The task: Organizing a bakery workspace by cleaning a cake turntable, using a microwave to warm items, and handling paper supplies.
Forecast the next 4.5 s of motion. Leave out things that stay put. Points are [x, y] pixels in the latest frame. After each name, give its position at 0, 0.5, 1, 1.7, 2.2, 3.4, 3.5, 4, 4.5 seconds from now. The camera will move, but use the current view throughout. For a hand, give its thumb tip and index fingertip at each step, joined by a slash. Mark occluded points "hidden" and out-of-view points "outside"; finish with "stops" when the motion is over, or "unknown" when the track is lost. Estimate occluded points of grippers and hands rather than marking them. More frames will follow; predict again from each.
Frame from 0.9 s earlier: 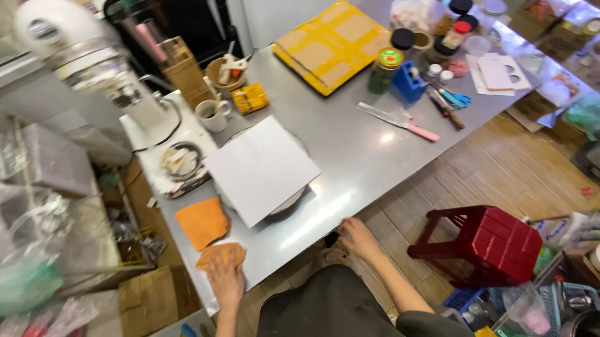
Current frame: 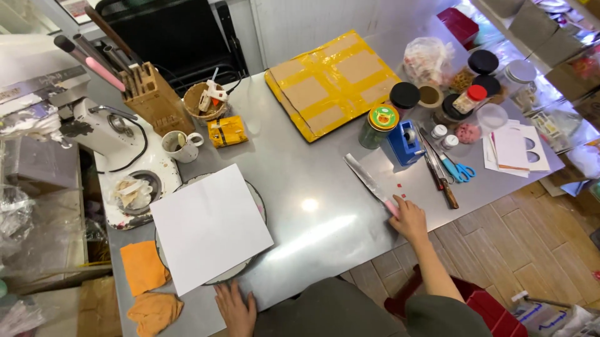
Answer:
pink-handled icing spatula: [374, 188] [365, 205] hidden hidden hidden hidden hidden hidden hidden
left hand: [251, 293]/[232, 278] [237, 313]/[213, 303] outside outside outside outside outside outside outside
right hand: [392, 218]/[394, 196] [331, 219]/[330, 206] outside outside outside outside outside outside outside

